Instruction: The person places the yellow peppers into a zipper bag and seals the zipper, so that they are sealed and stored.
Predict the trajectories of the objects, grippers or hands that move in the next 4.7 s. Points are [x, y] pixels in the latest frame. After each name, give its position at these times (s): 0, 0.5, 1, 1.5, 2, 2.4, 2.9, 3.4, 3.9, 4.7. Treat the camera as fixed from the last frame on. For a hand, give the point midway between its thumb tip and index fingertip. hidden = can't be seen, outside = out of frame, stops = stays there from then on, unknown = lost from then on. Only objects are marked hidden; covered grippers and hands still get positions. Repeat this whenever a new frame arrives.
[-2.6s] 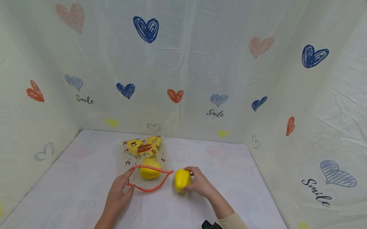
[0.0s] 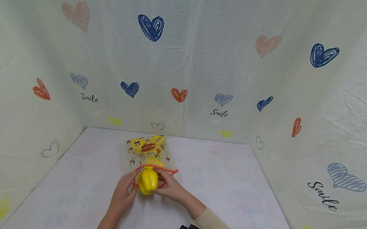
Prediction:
yellow bell pepper: [148, 181] [147, 180] [147, 178] [145, 178] [143, 177] [142, 175] [143, 173] [143, 172] [142, 170] [139, 167]
right hand: [148, 181] [147, 180] [147, 180] [144, 179] [141, 177] [141, 175] [139, 171] [138, 175] [136, 170] [137, 166]

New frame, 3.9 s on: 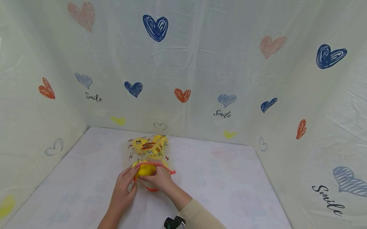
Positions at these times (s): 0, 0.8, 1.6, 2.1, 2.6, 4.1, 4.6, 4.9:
yellow bell pepper: [144, 170] [142, 167] [138, 163] [138, 157] stops
left hand: [134, 176] [134, 175] [133, 176] [133, 177] [133, 179] [121, 193] [118, 194] [117, 194]
right hand: [139, 169] [139, 166] [140, 164] [137, 168] [138, 176] [139, 192] [130, 190] [124, 191]

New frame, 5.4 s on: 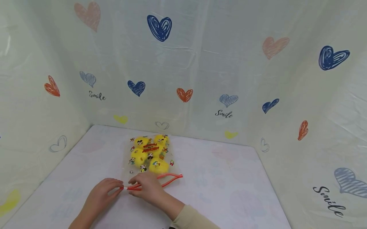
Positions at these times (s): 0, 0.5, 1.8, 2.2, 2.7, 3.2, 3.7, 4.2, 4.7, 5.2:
left hand: [119, 191] [120, 189] [121, 186] [121, 184] [123, 182] [124, 180] stops
right hand: [125, 190] [122, 190] [129, 185] [135, 184] [142, 182] [149, 181] [156, 180] [163, 178] [169, 177] [173, 176]

